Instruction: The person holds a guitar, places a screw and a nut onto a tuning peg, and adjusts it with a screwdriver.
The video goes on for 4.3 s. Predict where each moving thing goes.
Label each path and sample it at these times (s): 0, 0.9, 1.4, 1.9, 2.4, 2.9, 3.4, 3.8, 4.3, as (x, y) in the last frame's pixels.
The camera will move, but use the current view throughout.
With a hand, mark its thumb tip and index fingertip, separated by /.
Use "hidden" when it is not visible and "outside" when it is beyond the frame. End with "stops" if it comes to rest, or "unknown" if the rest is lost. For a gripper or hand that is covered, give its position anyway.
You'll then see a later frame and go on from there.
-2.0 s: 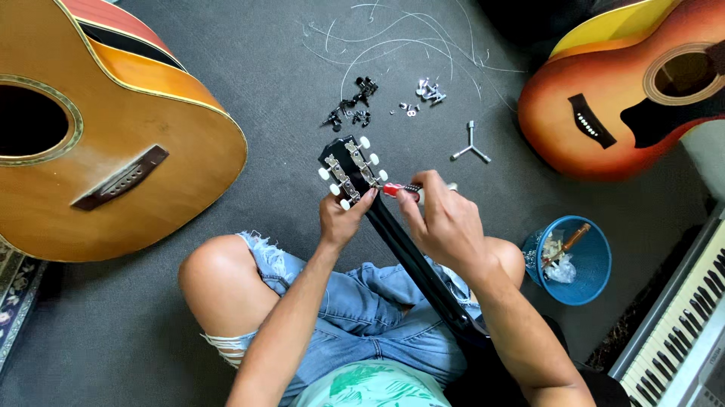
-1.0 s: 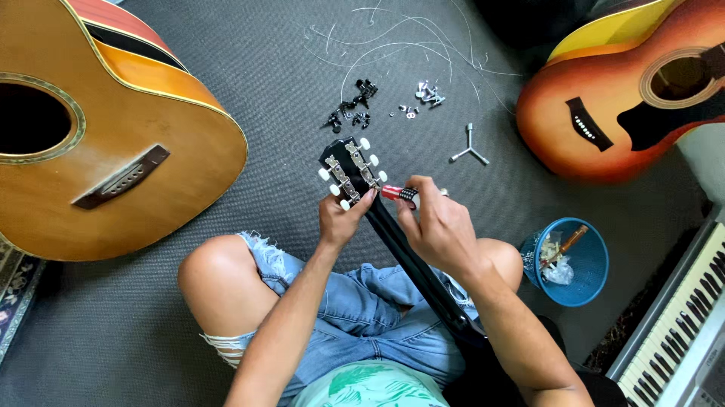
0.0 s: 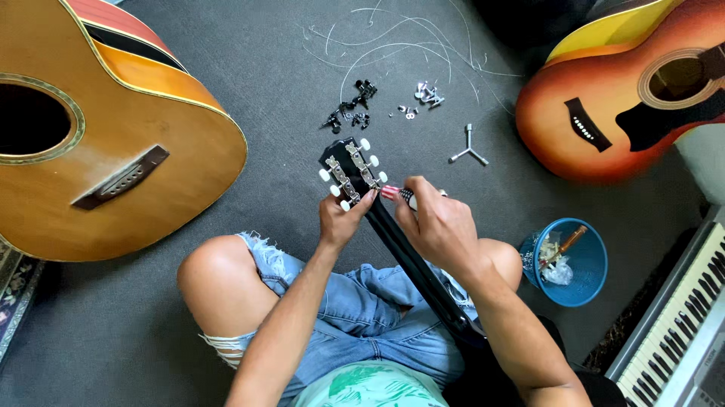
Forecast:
left hand: (378, 192)/(369, 184) (377, 192)/(371, 189) (376, 187)/(365, 211) (374, 187)/(365, 208) (378, 188)/(364, 212) stops

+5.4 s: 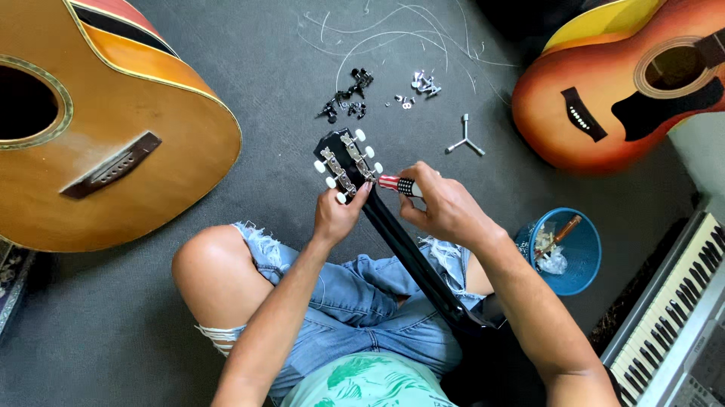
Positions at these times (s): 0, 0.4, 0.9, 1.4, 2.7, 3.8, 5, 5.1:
black acoustic guitar: (435, 289) (437, 290) (438, 292) (445, 293) (478, 283) (460, 274) stops
stars-and-stripes screwdriver: (400, 184) (399, 186) (405, 188) (421, 178) hidden (410, 199) stops
left hand: (370, 182)/(357, 207) (368, 184)/(357, 209) (373, 185)/(359, 210) (380, 177)/(359, 202) (419, 189)/(398, 212) (328, 181)/(332, 143) (304, 164)/(328, 153) (304, 163)/(327, 152)
right hand: (399, 200)/(401, 176) (394, 202)/(401, 180) (398, 199)/(413, 186) (421, 184)/(433, 180) (447, 290)/(459, 294) (438, 287)/(467, 280) (446, 293)/(464, 248) (443, 288)/(460, 246)

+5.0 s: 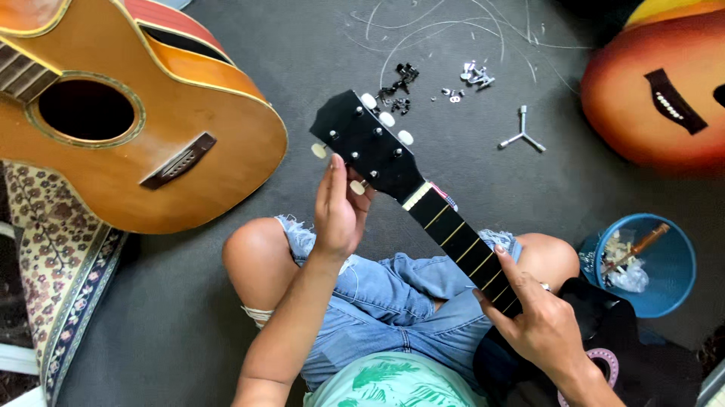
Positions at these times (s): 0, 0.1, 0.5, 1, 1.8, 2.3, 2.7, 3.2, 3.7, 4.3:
black acoustic guitar: (492, 280) (488, 277) (489, 274) (488, 276) (494, 278) (523, 279) (548, 282) (539, 277) (507, 280) (476, 280)
left hand: (334, 160)/(358, 150) (334, 160)/(357, 148) (338, 157)/(360, 148) (346, 159)/(354, 168) (359, 162)/(364, 149) (373, 169)/(389, 144) (393, 182)/(391, 150) (387, 177)/(390, 150) (378, 171)/(379, 148) (340, 157)/(337, 144)
right hand: (481, 298)/(501, 252) (478, 293)/(498, 249) (476, 288)/(496, 247) (478, 291)/(495, 249) (482, 293)/(503, 251) (512, 310)/(537, 251) (541, 316)/(546, 251) (532, 313)/(537, 248) (499, 316)/(516, 253) (460, 289)/(476, 242)

